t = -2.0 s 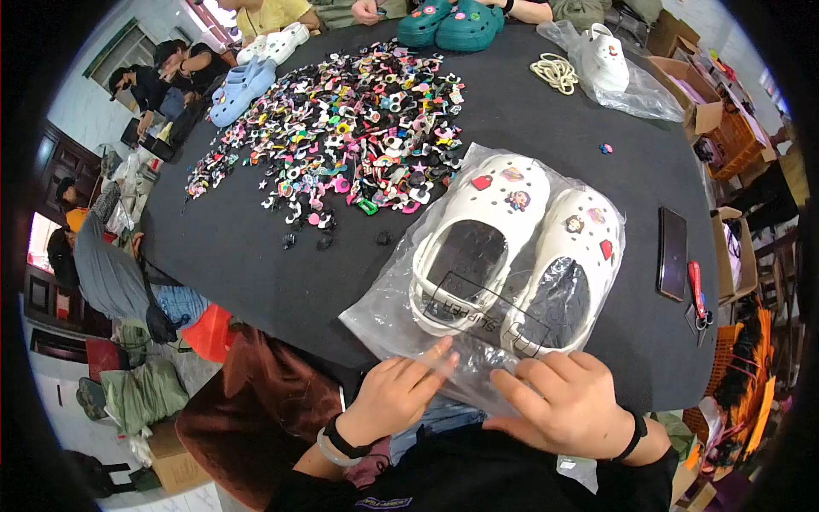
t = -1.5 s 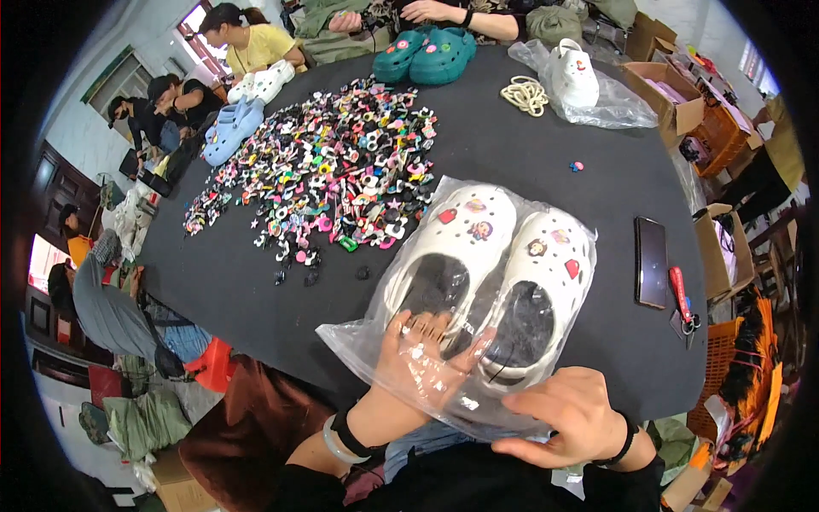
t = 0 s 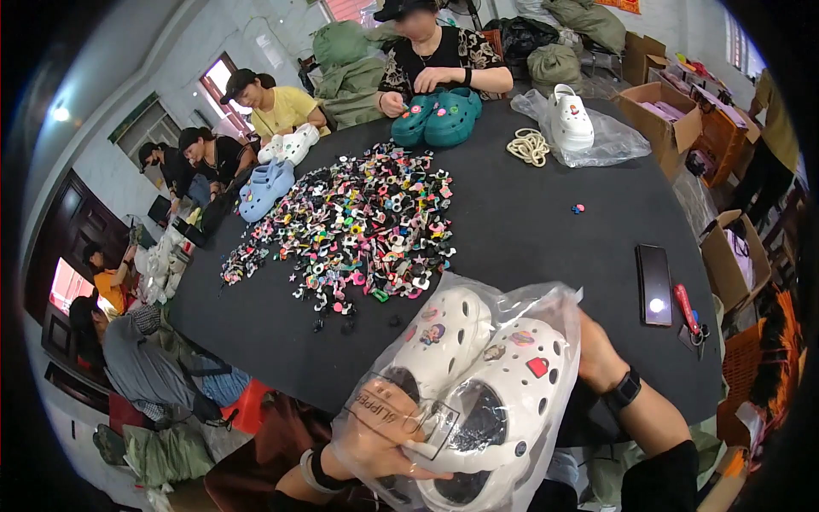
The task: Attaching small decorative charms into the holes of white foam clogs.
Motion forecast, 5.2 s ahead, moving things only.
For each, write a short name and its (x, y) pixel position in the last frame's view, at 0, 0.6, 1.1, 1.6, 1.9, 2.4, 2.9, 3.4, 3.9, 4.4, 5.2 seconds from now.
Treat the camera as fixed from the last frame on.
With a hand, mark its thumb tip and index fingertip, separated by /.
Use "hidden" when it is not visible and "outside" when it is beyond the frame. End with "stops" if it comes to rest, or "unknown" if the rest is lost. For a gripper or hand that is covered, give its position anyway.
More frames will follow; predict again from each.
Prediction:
white foam clog with charms: (425, 358) (460, 384) (478, 384) (458, 394) (444, 333) (427, 327) (402, 367) (436, 311) (434, 299) stops
white foam clog with charms: (502, 412) (533, 432) (573, 416) (548, 437) (486, 417) (474, 382) (444, 436) (515, 342) (502, 334) stops
translucent plastic slipper bag: (467, 390) (531, 378) (564, 348) (551, 350) (569, 336) (520, 320) (613, 224) (733, 258) (677, 317) (502, 305) (474, 379)
left hand: (447, 465)/(415, 443) (425, 480)/(422, 462) (436, 498)/(445, 490) outside/(434, 497) (428, 452)/(399, 435) (432, 424)/(400, 417) (385, 474)/(348, 455) (511, 400)/(478, 378) (434, 429)/(458, 344) (380, 347)/(379, 314) (337, 358)/(347, 348)
right hand: (567, 299)/(544, 301) (625, 281)/(580, 275) (594, 353)/(552, 361) (443, 389)/(395, 394) (642, 264)/(599, 281) (609, 279)/(589, 286) (692, 213)/(692, 186) (735, 262)/(738, 229) (720, 305)/(712, 269) (669, 299)/(642, 272) (649, 303)/(650, 318)

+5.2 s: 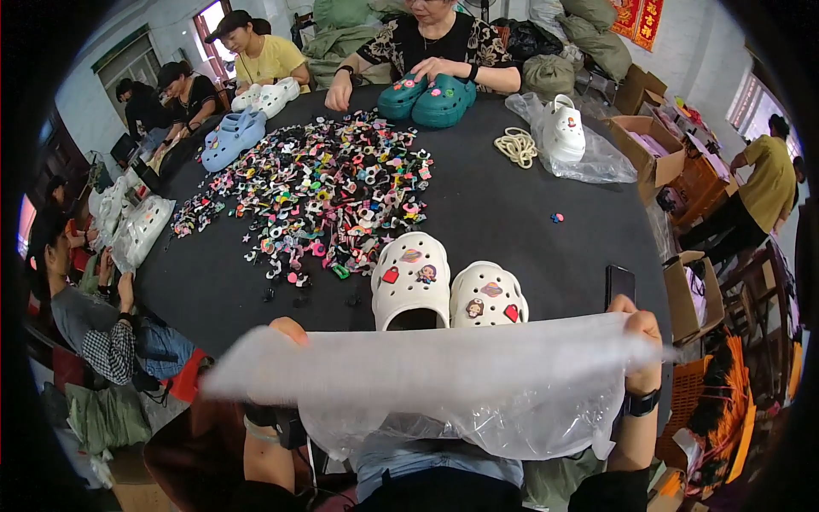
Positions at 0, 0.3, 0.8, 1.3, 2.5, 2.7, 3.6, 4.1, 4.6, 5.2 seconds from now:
white foam clog with charms: (411, 287) (411, 287) (411, 287) (411, 287) (411, 287) (411, 287) (411, 287) (411, 287) (424, 309) (426, 301)
white foam clog with charms: (489, 307) (489, 307) (489, 307) (489, 307) (489, 307) (489, 307) (489, 307) (489, 307) (494, 327) (500, 336)
translucent plastic slipper bag: (448, 378) (442, 387) (422, 384) (423, 426) (410, 460) (406, 486) (340, 465) (334, 415) (392, 412) (417, 374)
thin plastic tag string: hidden hidden hidden hidden (411, 384) (411, 384) (431, 349) (440, 414) (484, 395) (534, 369)
left hand: (298, 336)/(310, 326) (295, 346)/(299, 359) (295, 377)/(303, 388) (369, 423)/(350, 390) (344, 437)/(354, 444) (337, 456)/(345, 466) (354, 445)/(351, 437) (332, 383)/(338, 351) (367, 389)/(379, 338) (382, 381)/(395, 359)
right hand: (627, 327)/(625, 341) (635, 330)/(618, 328) (504, 392)/(483, 357) (494, 441)/(454, 387) (463, 459)/(441, 453) (464, 498)/(448, 498) (447, 423)/(424, 393) (487, 444)/(464, 432) (464, 390)/(453, 370) (526, 322)/(524, 324)

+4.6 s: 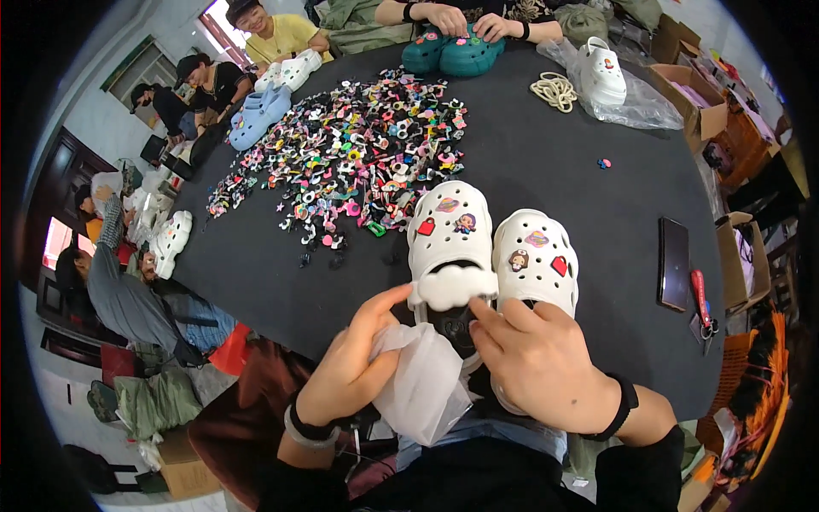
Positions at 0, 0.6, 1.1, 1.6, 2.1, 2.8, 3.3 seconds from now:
translucent plastic slipper bag: (420, 380) (449, 336) (399, 331) (468, 321) (478, 302) (416, 301) (416, 301)
thin plastic tag string: (518, 364) (578, 332) (541, 377) (546, 350) (535, 352) (526, 340) (509, 342)
left hand: (394, 355)/(405, 298) (411, 345)/(424, 320) (458, 318)/(449, 304) (469, 348)/(450, 290) (491, 327)/(468, 287) (491, 347)/(497, 318) (504, 359)/(499, 345)
right hand: (500, 355)/(488, 331) (569, 274)/(566, 277) (562, 377)/(544, 380) (575, 357)/(562, 367) (586, 379)/(577, 389) (558, 345)/(575, 346) (522, 340)/(522, 310)

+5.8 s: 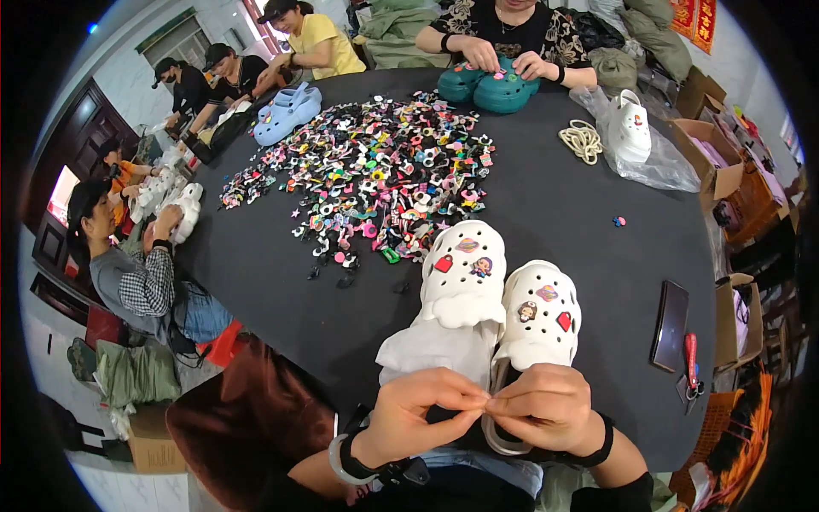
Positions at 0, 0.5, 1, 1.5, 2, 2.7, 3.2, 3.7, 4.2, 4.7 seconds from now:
left hand: (470, 413)/(479, 405) (479, 414)/(481, 405) (479, 409)/(482, 404) (484, 415)/(487, 401) (478, 413)/(486, 405) (480, 406)/(494, 393) (474, 395)/(479, 388) (482, 405)/(483, 398) (487, 403)/(492, 390) (482, 403)/(487, 391)

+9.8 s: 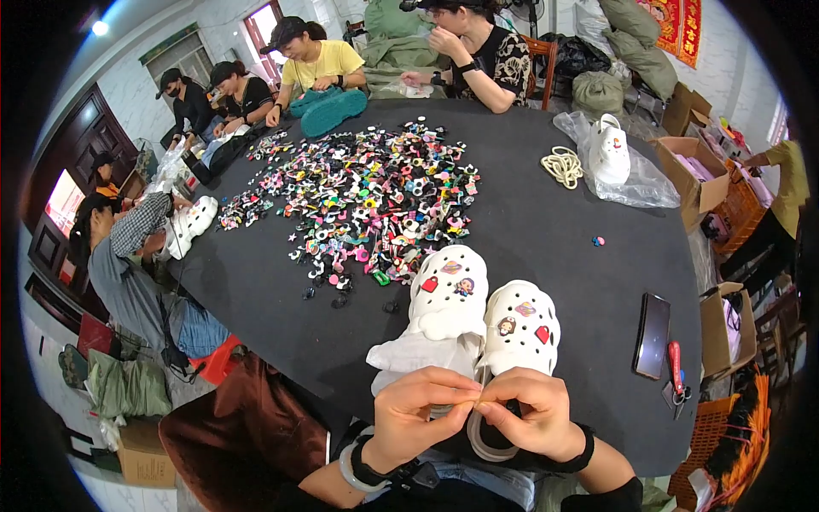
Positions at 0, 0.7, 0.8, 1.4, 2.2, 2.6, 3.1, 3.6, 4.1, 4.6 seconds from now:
left hand: (468, 409)/(474, 393) (467, 413)/(475, 398) (468, 414)/(476, 398) (467, 410)/(473, 398) (470, 408)/(470, 389) (478, 407)/(485, 389) (476, 400)/(484, 378) (468, 404)/(479, 383) stops

